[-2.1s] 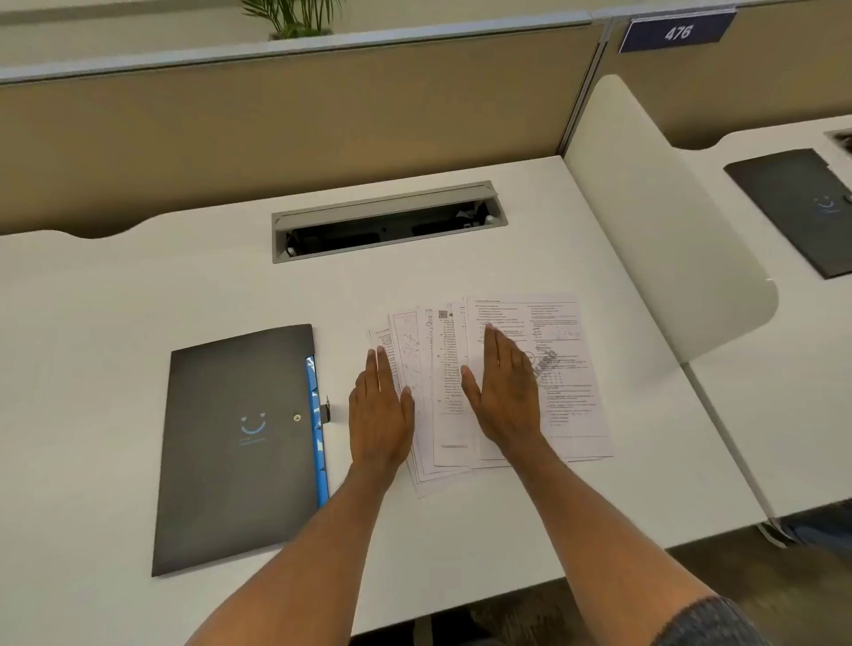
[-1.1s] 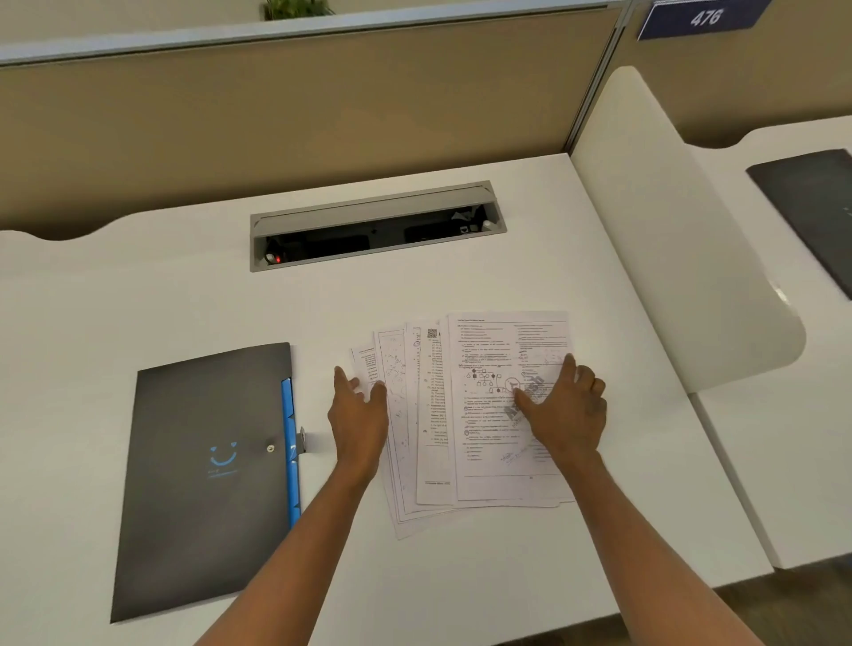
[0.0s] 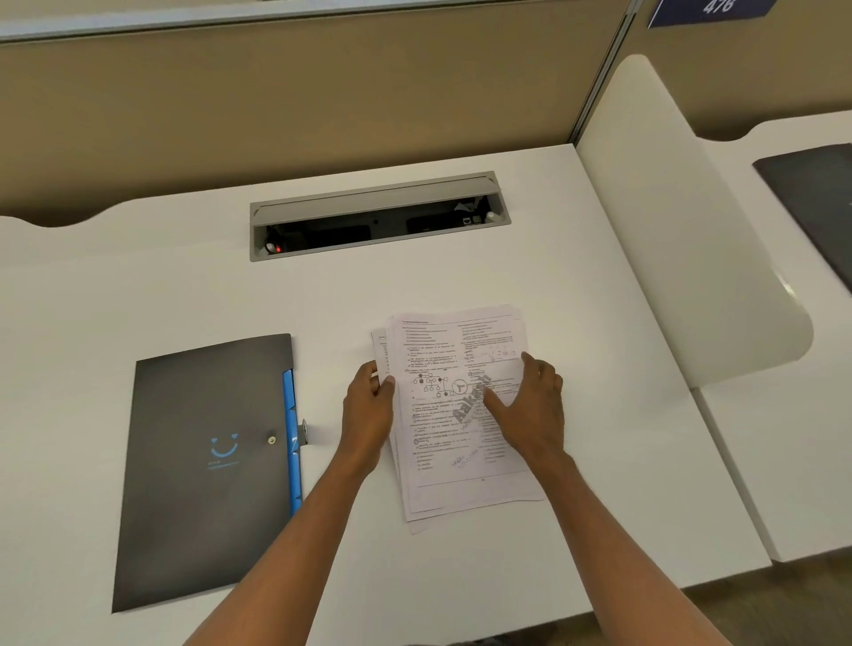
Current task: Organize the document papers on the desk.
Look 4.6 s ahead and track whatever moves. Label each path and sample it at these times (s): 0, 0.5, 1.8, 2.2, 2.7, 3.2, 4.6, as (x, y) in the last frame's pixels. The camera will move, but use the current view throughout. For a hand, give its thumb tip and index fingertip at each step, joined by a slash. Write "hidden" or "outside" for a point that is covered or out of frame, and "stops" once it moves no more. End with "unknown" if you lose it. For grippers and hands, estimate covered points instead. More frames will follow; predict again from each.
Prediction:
stack of printed papers: (461, 413) (452, 414) (452, 347) (447, 351) (434, 316) (424, 287) (461, 347)
left hand: (389, 378)/(390, 365) (396, 380)/(396, 363) (415, 350)/(414, 324) (410, 362)/(400, 332) (402, 347)/(395, 321) (416, 344)/(398, 310) (404, 357)/(396, 328)
right hand: (482, 392)/(526, 359) (478, 393)/(508, 357) (477, 355)/(492, 319) (469, 363)/(485, 327) (498, 359)/(493, 336) (462, 369)/(477, 327) (506, 368)/(519, 343)

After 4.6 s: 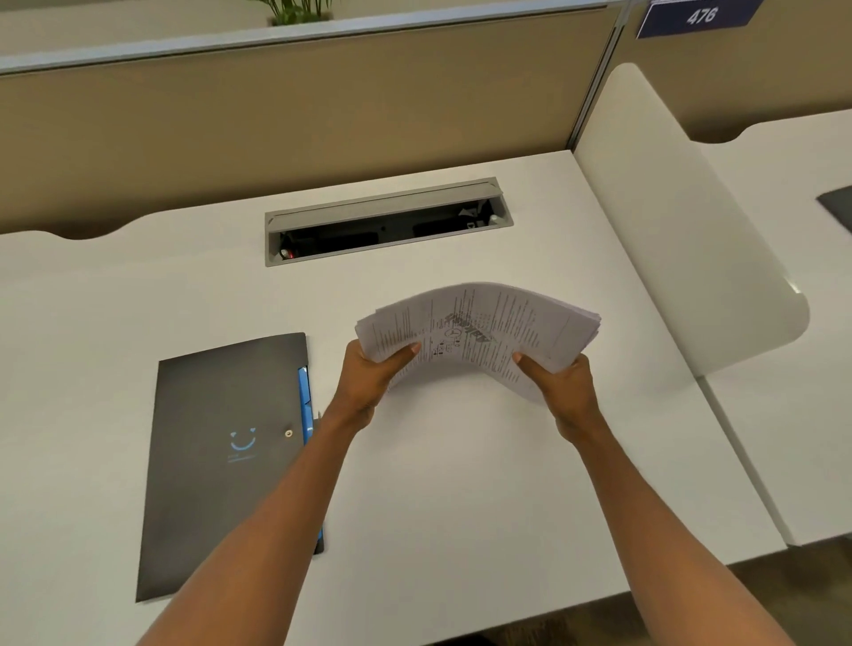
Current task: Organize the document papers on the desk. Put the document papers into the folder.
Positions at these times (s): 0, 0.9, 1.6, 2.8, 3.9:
stack of printed papers: (471, 333) (458, 343) (445, 347) (377, 426) (378, 433)
left hand: (417, 345)/(408, 318) (395, 340)/(395, 325) (358, 295)/(361, 271) (259, 415)/(262, 405) (284, 442)/(259, 431)
right hand: (516, 355)/(527, 331) (532, 335)/(553, 304) (475, 322)/(468, 318) (403, 415)/(404, 401) (399, 424)/(403, 409)

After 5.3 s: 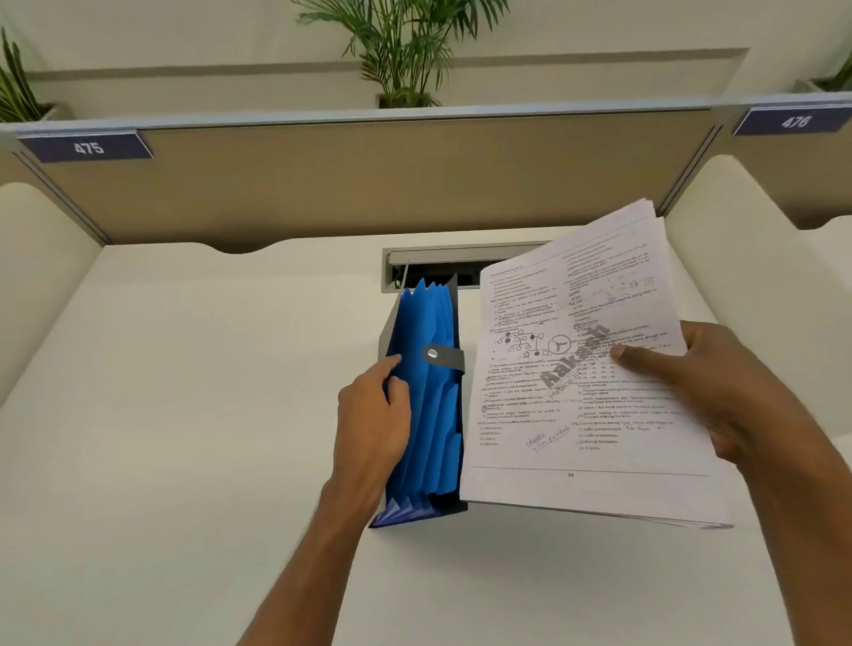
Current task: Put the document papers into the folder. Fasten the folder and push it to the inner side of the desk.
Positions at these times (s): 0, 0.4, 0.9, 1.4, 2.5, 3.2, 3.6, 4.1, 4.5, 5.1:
stack of printed papers: (583, 373) (593, 360) (560, 336) (453, 364) (406, 386) (398, 375) (402, 388) (417, 392) (436, 392) hidden
dark gray folder with blue dividers: (422, 406) (410, 402) (405, 401) (398, 409) (419, 395) (419, 397) (414, 397) (423, 401) (433, 401) (432, 436)
left hand: (390, 374)/(392, 351) (405, 385)/(375, 345) (365, 389)/(381, 343) (372, 383)/(380, 346) (378, 379)/(383, 341) (373, 379)/(378, 342) (361, 382)/(366, 345) (385, 381)/(385, 346) (420, 387)/(407, 361) (494, 437)/(468, 406)
right hand: (613, 350)/(613, 340) (619, 338)/(621, 327) (582, 301)/(589, 293) (483, 313)/(484, 310) (407, 355)/(411, 347) (399, 363)/(401, 362) (430, 361)/(443, 323) (446, 356)/(447, 359) (480, 354)/(464, 358) (508, 405)/(497, 405)

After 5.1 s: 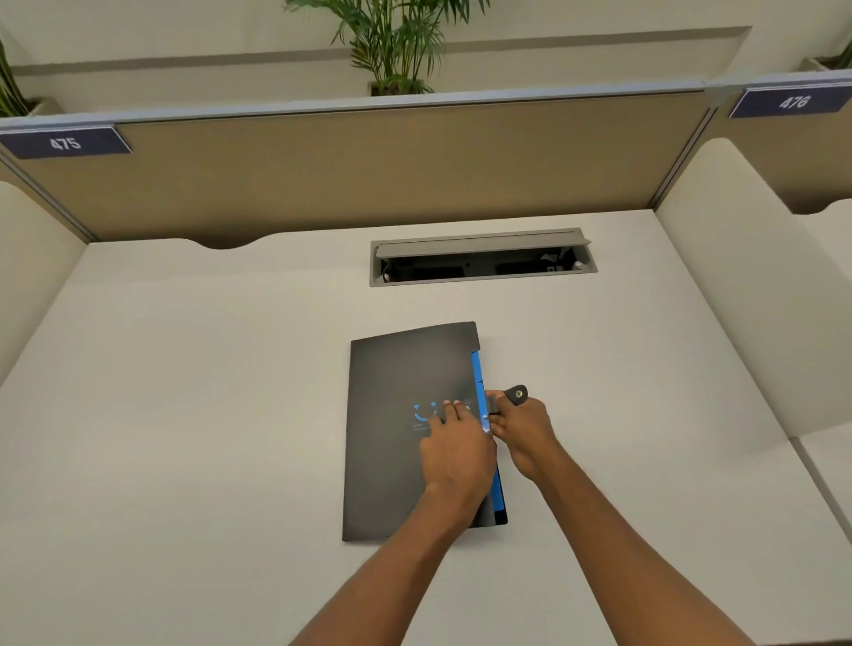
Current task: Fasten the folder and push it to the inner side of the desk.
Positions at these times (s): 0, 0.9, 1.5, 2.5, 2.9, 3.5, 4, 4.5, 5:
dark gray folder with blue dividers: (421, 430) (437, 434) (433, 433) (433, 435) (434, 437) (425, 435) (338, 385) (295, 317) (295, 298)
left hand: (480, 432)/(455, 400) (462, 466)/(440, 393) (462, 467)/(441, 393) (455, 455)/(435, 400) (389, 440)/(341, 418) (382, 444)/(352, 431) (294, 397)/(264, 386) (260, 331)/(235, 324) (261, 309)/(241, 304)
right hand: (495, 399)/(484, 399) (514, 412)/(515, 408) (485, 421)/(485, 413) (472, 438)/(485, 406) (469, 438)/(515, 411) (457, 447)/(493, 417) (369, 395)/(398, 362) (328, 329)/(352, 304) (325, 311)/(353, 287)

